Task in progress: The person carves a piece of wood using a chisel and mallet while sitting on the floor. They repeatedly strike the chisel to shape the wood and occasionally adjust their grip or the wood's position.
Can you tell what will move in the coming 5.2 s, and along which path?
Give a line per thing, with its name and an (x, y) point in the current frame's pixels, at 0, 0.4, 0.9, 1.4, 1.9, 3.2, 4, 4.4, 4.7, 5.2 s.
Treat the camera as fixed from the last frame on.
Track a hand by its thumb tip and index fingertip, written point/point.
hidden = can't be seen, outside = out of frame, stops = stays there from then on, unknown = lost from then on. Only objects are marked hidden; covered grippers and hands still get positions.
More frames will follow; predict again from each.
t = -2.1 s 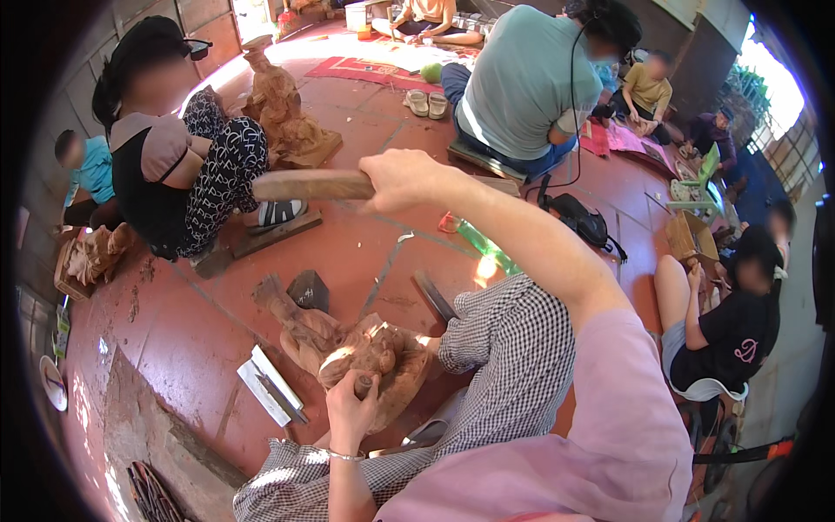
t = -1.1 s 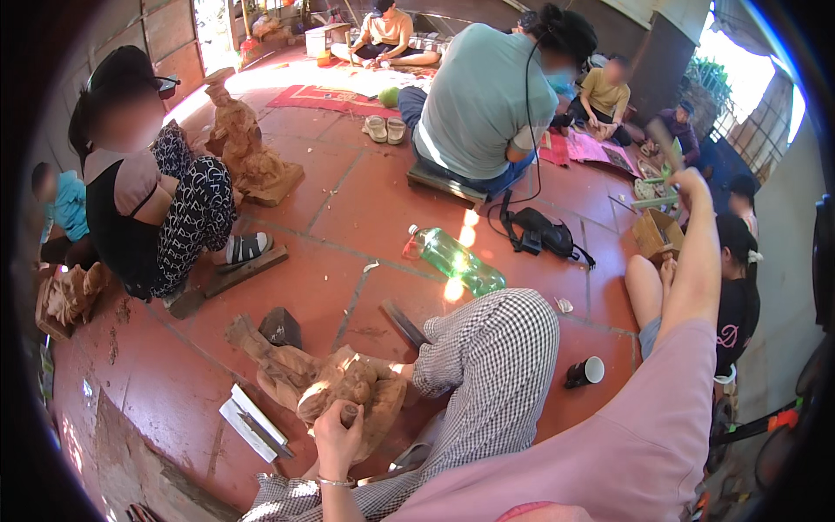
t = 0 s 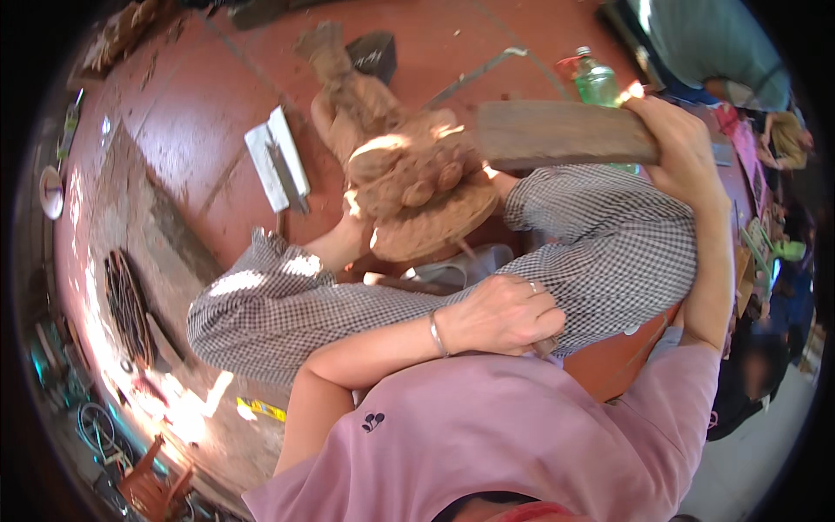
long wooden mallet: (574, 133) (619, 172) (644, 230) (650, 230) (659, 258) (655, 245) (647, 232) (624, 227) (665, 235) (682, 241)
wooden-handled chisel: (506, 298) (492, 291) (504, 282) (521, 266) (517, 259) (515, 250) (508, 247) (502, 247) (511, 261) (512, 246)
left hand: (558, 329)/(536, 325) (537, 313)/(504, 313) (540, 324)/(527, 316) (553, 288)/(542, 280) (574, 275)/(552, 270) (573, 253)/(550, 254) (569, 253)/(537, 259) (551, 270)/(536, 266) (562, 279)/(547, 275) (570, 250)/(541, 255)
right hand: (647, 145)/(630, 101) (654, 149)/(645, 110) (649, 144)/(665, 130) (641, 151)/(659, 139) (627, 161)/(639, 166) (634, 141)/(641, 148) (635, 140)/(641, 133) (632, 142)/(631, 128) (630, 129)/(642, 135) (631, 143)/(646, 147)

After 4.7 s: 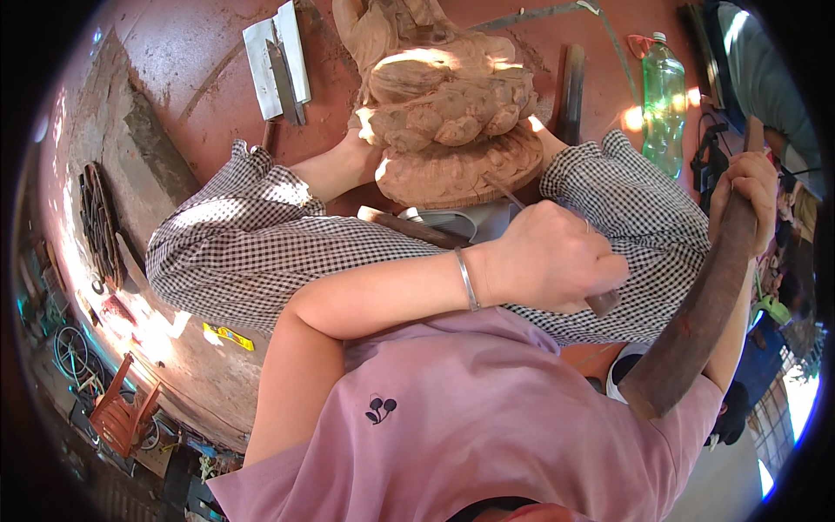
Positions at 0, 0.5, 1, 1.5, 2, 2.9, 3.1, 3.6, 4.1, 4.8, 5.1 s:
long wooden mallet: (718, 287) (733, 305) (709, 287) (715, 279) (689, 237) (717, 292) (683, 242) (711, 281) (699, 285) (667, 220) (679, 263)
wooden-handled chisel: (555, 245) (565, 232) (560, 230) (556, 215) (546, 217) (552, 227) (543, 216) (549, 236) (548, 216) (528, 204) (530, 282)
left hand: (604, 287)/(592, 278) (626, 261)/(597, 256) (616, 256)/(590, 254) (616, 241)/(589, 243) (607, 248)/(575, 245) (616, 255)/(588, 256) (594, 249)/(591, 244) (614, 276)/(580, 268) (619, 238)/(587, 240) (581, 263)/(571, 237) (566, 286)/(577, 248)
right hand: (724, 162)/(740, 180) (723, 178)/(741, 196) (720, 169)/(733, 171) (716, 166)/(731, 154) (719, 170)/(727, 155) (709, 174)/(727, 171) (716, 163)/(728, 161) (695, 168)/(724, 167) (699, 182)/(714, 174) (693, 183)/(713, 155) (700, 202)/(720, 178)

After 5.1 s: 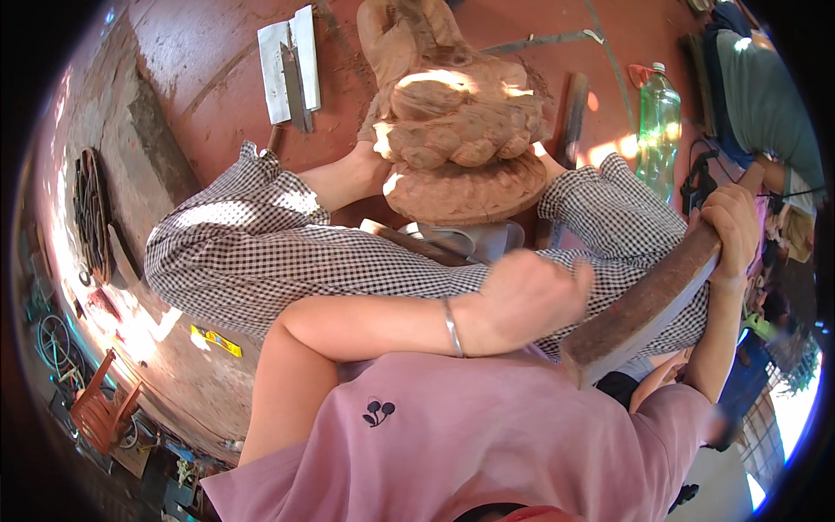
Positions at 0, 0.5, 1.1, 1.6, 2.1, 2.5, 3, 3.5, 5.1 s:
long wooden mallet: (668, 281) (658, 280) (664, 291) (635, 330) (596, 342) (597, 319) (600, 375) (611, 314) (626, 196)
wooden-handled chisel: (528, 298) (486, 282) (492, 279) (449, 272) (448, 270) (453, 271) (458, 283) (482, 279) hidden
left hand: (562, 302)/(573, 267) (540, 322)/(535, 310) (516, 331)/(507, 317) (496, 293)/(467, 288) (495, 282)/(471, 282) (502, 284)/(473, 282) (505, 291)/(481, 290) (517, 283)/(503, 286) (525, 195)/(538, 174)
right hand: (689, 226)/(708, 203) (683, 237)/(701, 216) (697, 223)/(721, 219) (670, 276)/(686, 257) (647, 298)/(656, 278) (654, 298)/(666, 279) (644, 307)/(643, 312) (654, 279)/(650, 273) (656, 221)/(654, 199)

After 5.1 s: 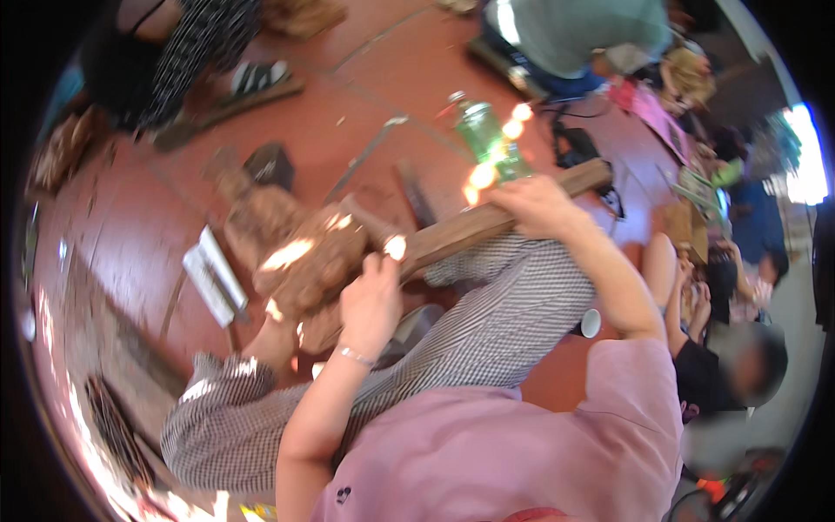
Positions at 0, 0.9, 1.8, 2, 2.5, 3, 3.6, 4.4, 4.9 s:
long wooden mallet: (489, 222) (501, 207) (523, 218) (514, 232) (507, 230) (517, 244) (529, 265) (524, 297) (525, 285)
wooden-handled chisel: hidden (455, 318) (396, 254) (397, 253) (398, 256) (398, 263) (404, 275) (431, 324) (437, 332)
carved wooden statue: (303, 254) (299, 271) stops
left hand: (405, 282)/(403, 261) (493, 327)/(488, 302) (418, 230)/(400, 200) (416, 232)/(399, 201) (419, 236)/(402, 203) (422, 243)/(407, 210) (437, 260)/(421, 229) (461, 342)/(458, 310) (478, 355)/(464, 335)
right hand: (529, 218)/(512, 204) (519, 222)/(513, 196) (527, 262)/(523, 235) (532, 271)/(526, 239) (525, 280)/(524, 259) (526, 297)/(524, 273) (527, 320)/(528, 289) (524, 343)/(531, 320) (518, 337)/(524, 303)

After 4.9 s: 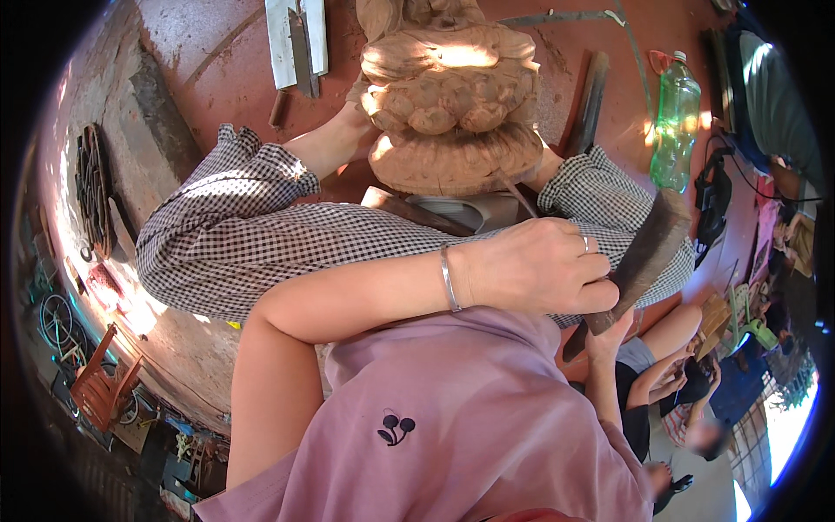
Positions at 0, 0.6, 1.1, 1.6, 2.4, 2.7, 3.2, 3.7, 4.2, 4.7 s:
long wooden mallet: (637, 268) (598, 120) (558, 67) stops
wooden-handled chisel: (557, 258) (541, 274) (544, 256) (550, 241) (552, 243) (554, 239) (546, 235) (541, 231) (554, 232) (530, 224)
left hand: (577, 311)/(586, 288) (573, 350)/(566, 322) (589, 339)/(574, 305) (588, 331)/(583, 304) (609, 321)/(596, 295) (619, 301)/(604, 281) (601, 299)/(590, 285) (607, 300)/(594, 287) (623, 301)/(604, 279) (579, 303)/(561, 292)
right hand: (587, 296)/(613, 272) (590, 140)/(603, 93) (548, 109)/(549, 77) (500, 217)/(501, 193) (536, 235)/(512, 177) (520, 232)/(506, 182) (506, 206)/(502, 185) (509, 219)/(498, 188) (506, 214)/(502, 192) (499, 191)/(497, 181)

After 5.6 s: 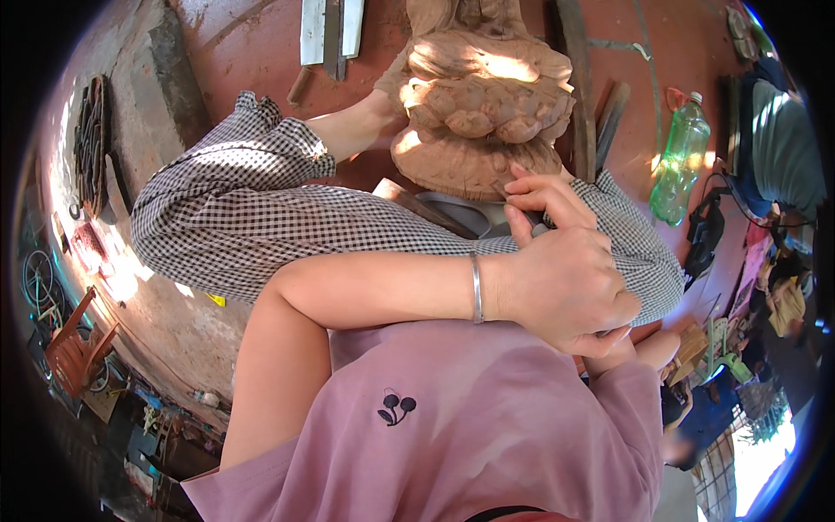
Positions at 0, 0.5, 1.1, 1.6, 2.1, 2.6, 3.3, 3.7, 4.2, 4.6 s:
wooden-handled chisel: (551, 239) (534, 229) (540, 242) (566, 211) (554, 127) (522, 116) (463, 95) (457, 113) (591, 47) (643, 59)
left hand: (607, 326)/(593, 308) (583, 313)/(571, 290) (576, 313)/(571, 292) (584, 230)/(625, 218) (636, 399)/(654, 381) (650, 432)/(650, 416) outside outside (656, 369)/(649, 381) (650, 351)/(644, 367)
right hand: (511, 213)/(519, 203) (500, 209)/(507, 193) (494, 214)/(503, 189) (513, 200)/(535, 170) (569, 139)/(580, 114) (566, 137)/(563, 110) (526, 126)/(527, 101) (501, 146)/(509, 113) (563, 81)/(562, 55) (614, 73)/(600, 55)

